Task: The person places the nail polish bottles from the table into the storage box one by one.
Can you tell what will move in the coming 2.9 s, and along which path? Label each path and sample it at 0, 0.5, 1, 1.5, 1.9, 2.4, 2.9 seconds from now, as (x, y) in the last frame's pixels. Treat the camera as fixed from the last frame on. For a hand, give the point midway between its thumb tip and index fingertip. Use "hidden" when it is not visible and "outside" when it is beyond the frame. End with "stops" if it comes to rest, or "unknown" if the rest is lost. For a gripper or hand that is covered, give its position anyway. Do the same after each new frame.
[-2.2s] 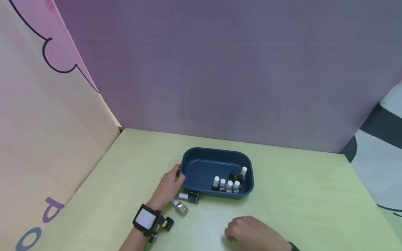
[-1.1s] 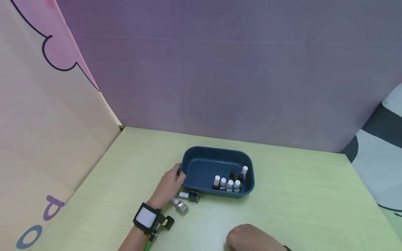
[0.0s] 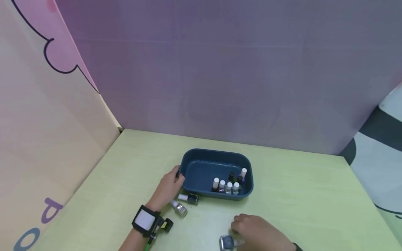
dark green nail polish bottle with white cap: (229, 243) (229, 242) (232, 238) (232, 234) (233, 228) (229, 218) (227, 206)
right hand: (236, 244) (237, 243) (240, 239) (237, 234) (236, 227) (230, 218) (229, 207)

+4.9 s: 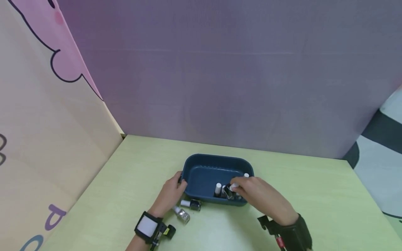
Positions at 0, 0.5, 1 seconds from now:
dark green nail polish bottle with white cap: (230, 190) (232, 184) (232, 181)
right hand: (235, 192) (234, 185) (233, 182)

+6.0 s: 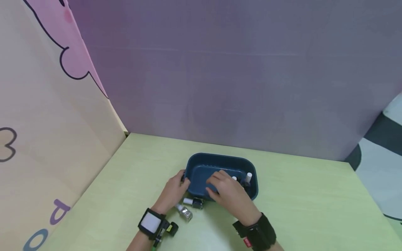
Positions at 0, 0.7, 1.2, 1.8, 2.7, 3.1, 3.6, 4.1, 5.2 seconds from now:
clear glitter nail polish bottle with white cap: (185, 213) (185, 213) (183, 210) (184, 217) (191, 230) (196, 226) (200, 219) (201, 210) (206, 197)
right hand: (207, 187) (185, 211) (181, 221) (186, 215) (194, 230) (198, 228) (200, 223) (201, 213) (206, 199)

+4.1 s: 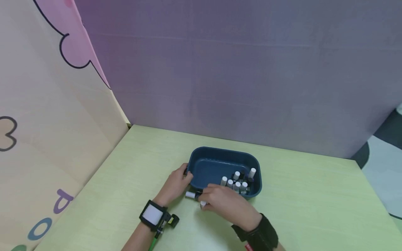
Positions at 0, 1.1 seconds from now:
clear glitter nail polish bottle with white cap: (203, 205) (209, 193)
right hand: (203, 208) (209, 194)

